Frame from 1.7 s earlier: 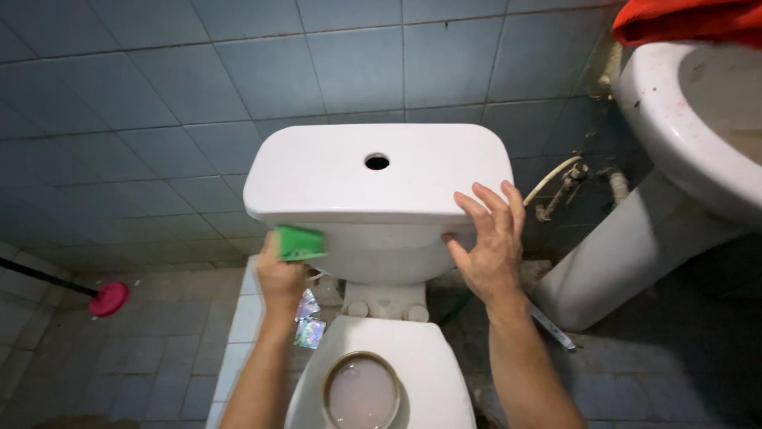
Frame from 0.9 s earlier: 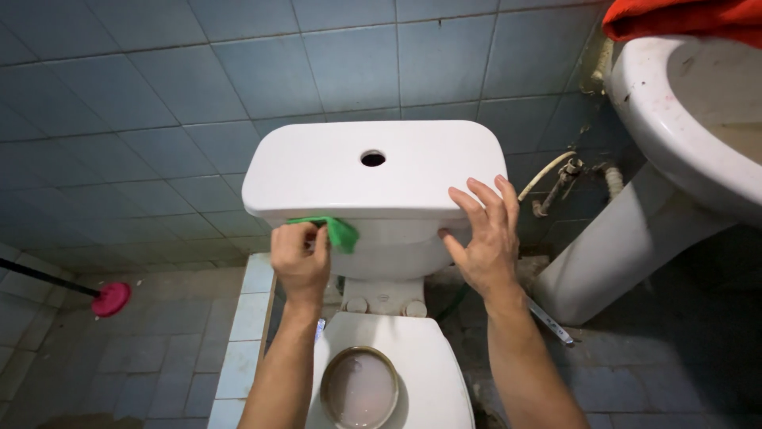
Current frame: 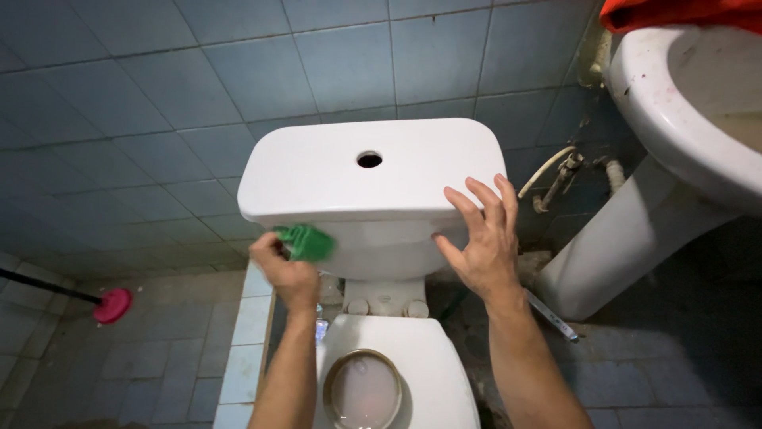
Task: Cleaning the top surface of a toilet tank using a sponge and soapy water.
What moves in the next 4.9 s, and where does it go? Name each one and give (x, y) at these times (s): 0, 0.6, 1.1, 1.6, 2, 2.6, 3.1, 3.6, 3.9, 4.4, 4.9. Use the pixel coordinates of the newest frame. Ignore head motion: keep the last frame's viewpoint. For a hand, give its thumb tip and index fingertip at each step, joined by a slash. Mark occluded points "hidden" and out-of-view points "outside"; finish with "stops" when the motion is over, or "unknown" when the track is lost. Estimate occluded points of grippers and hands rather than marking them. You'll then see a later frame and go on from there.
green scouring sponge: (305, 242) (266, 219) (351, 199) (339, 193) (379, 198) (356, 184) (371, 174) (322, 178) (345, 166) (338, 185) (345, 146)
left hand: (301, 234)/(276, 233) (257, 210)/(245, 225) (351, 218)/(343, 185) (358, 210)/(340, 194) (388, 211)/(368, 200) (351, 198)/(343, 181) (349, 176)/(358, 171) (313, 181)/(328, 175) (322, 170)/(333, 161) (321, 180)/(334, 177) (336, 146)/(347, 139)
right hand: (439, 240)/(447, 193) (441, 238)/(450, 193) (440, 240)/(449, 194) (440, 240)/(448, 194) (441, 240)/(449, 193) (393, 181)/(396, 153) (390, 196)/(399, 155) (389, 198)/(398, 155) stops

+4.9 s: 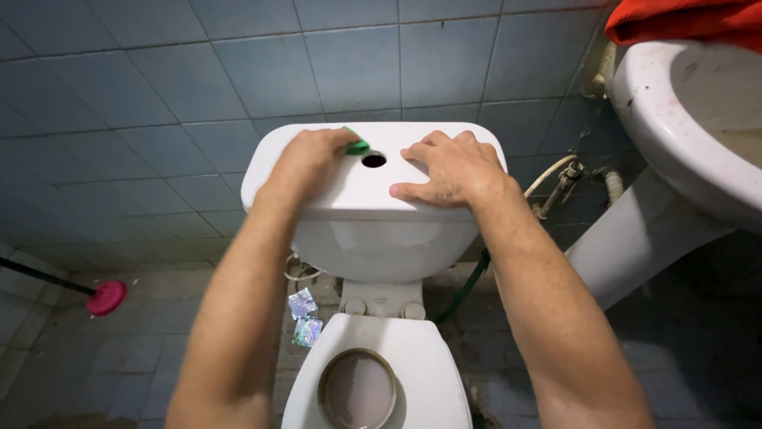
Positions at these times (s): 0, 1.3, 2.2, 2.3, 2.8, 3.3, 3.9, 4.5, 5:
green scouring sponge: (354, 145) (344, 170) (401, 190) (405, 189) (321, 188) (351, 194) (457, 190) (489, 146) (438, 134)
left hand: (345, 144)/(356, 139) (341, 151)/(334, 142) (392, 206)/(385, 193) (391, 206)/(391, 189) (310, 213)/(312, 193) (340, 216)/(340, 198) (448, 211)/(449, 195) (471, 160)/(467, 165) (430, 146)/(423, 149)
right hand: (392, 198)/(405, 156) (358, 197)/(376, 129) (411, 217)/(406, 196) (416, 210)/(404, 194) (336, 209)/(320, 199) (363, 218)/(354, 205) (468, 214)/(458, 198) (496, 168)/(486, 167) (441, 154)/(435, 153)

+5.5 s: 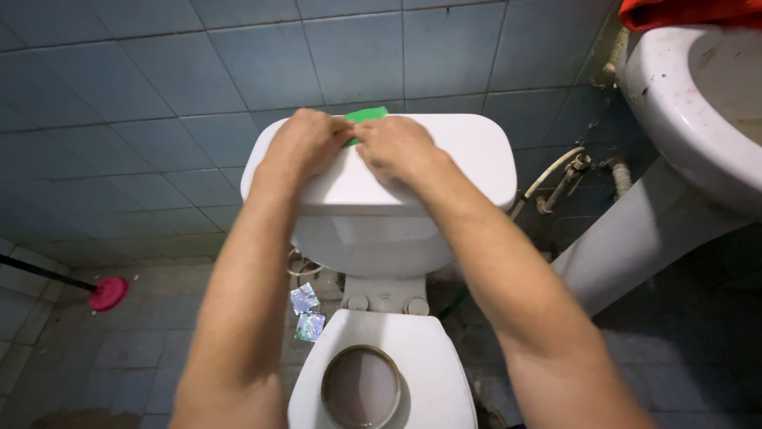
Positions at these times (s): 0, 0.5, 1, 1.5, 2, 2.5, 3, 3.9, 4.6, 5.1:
green scouring sponge: (363, 120) (316, 138) (364, 169) (300, 179) (393, 180) (302, 180) (370, 177) (305, 147) (319, 117) (334, 157)
left hand: (353, 133)/(349, 133) (302, 151)/(302, 144) (346, 189)/(350, 171) (291, 210)/(296, 183) (375, 213)/(380, 186) (300, 210)/(295, 184) (354, 203)/(351, 184) (293, 159)/(297, 152) (298, 136)/(324, 124) (300, 167)/(323, 157)
right hand: (359, 147)/(358, 135) (345, 169)/(338, 151) (391, 211)/(401, 163) (396, 215)/(400, 160) (403, 219)/(402, 163) (405, 224)/(400, 159) (409, 222)/(399, 159) (398, 220)/(402, 161) (396, 217)/(405, 163) (388, 218)/(405, 165)

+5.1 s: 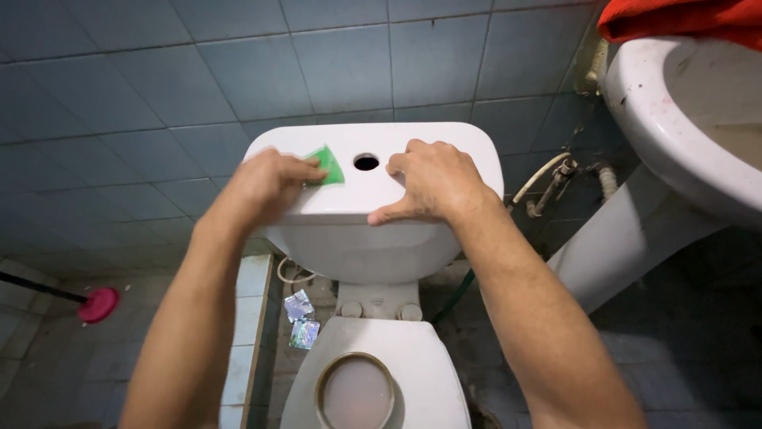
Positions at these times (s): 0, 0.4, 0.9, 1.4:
green scouring sponge: (323, 168) (316, 194) (285, 191) (287, 179)
left hand: (288, 178)/(312, 168) (294, 214)/(310, 199) (272, 202)/(283, 194) (276, 199)/(283, 189)

